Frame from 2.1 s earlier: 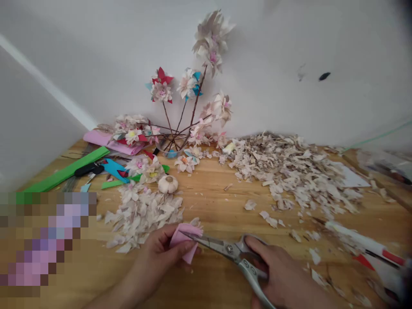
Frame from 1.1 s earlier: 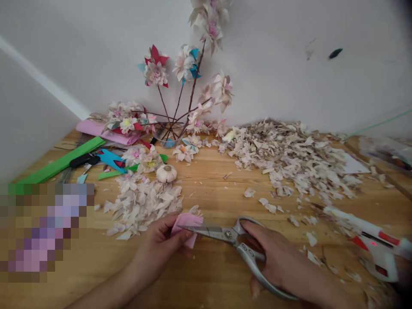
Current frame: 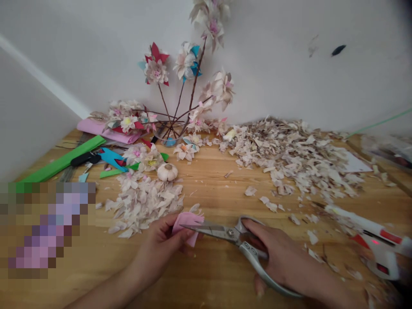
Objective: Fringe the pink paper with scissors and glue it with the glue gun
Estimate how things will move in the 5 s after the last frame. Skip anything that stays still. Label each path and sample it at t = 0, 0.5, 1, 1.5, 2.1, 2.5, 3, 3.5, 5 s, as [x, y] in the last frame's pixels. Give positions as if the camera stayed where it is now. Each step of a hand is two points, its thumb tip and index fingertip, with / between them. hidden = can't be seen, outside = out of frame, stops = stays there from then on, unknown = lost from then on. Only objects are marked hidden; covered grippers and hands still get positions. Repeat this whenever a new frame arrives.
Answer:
left hand: [196, 228]/[199, 222] [195, 229]/[198, 223] [197, 227]/[199, 223] [196, 231]/[199, 226] [194, 229]/[197, 226] [193, 230]/[196, 226] [196, 229]/[200, 224] [194, 229]/[197, 224] [197, 233]/[196, 235]
right hand: [248, 286]/[241, 242] [250, 295]/[245, 245] [251, 292]/[247, 245] [251, 293]/[239, 236] [247, 288]/[242, 240] [247, 285]/[238, 235] [250, 294]/[248, 247] [252, 296]/[241, 238] [251, 294]/[246, 244]

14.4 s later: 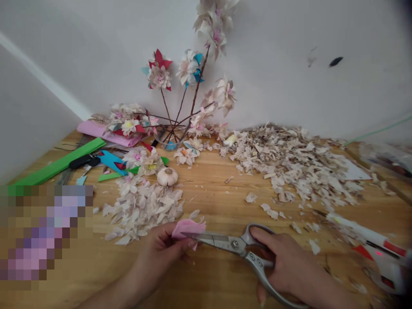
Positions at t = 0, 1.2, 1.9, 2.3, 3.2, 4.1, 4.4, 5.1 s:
left hand: [197, 240]/[196, 243] [197, 241]/[194, 243] [196, 241]/[195, 235] [197, 241]/[196, 240] [195, 241]/[194, 238] [197, 239]/[196, 237] [196, 242]/[195, 238] [199, 240]/[195, 241]
right hand: [256, 301]/[256, 257] [252, 300]/[254, 255] [253, 304]/[249, 251] [252, 304]/[254, 256] [248, 302]/[248, 250] [250, 304]/[249, 256] [251, 305]/[242, 247] [247, 300]/[251, 254]

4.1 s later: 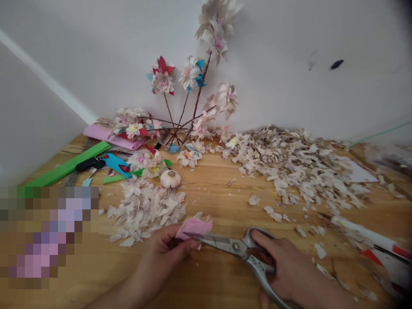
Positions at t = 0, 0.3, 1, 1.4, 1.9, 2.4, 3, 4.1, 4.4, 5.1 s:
right hand: [254, 308]/[253, 259] outside/[246, 250] [252, 304]/[255, 257] [254, 298]/[254, 254] outside/[248, 253] [252, 302]/[254, 257] [254, 304]/[253, 254] [253, 306]/[251, 254] [253, 306]/[252, 256] [255, 298]/[251, 254]

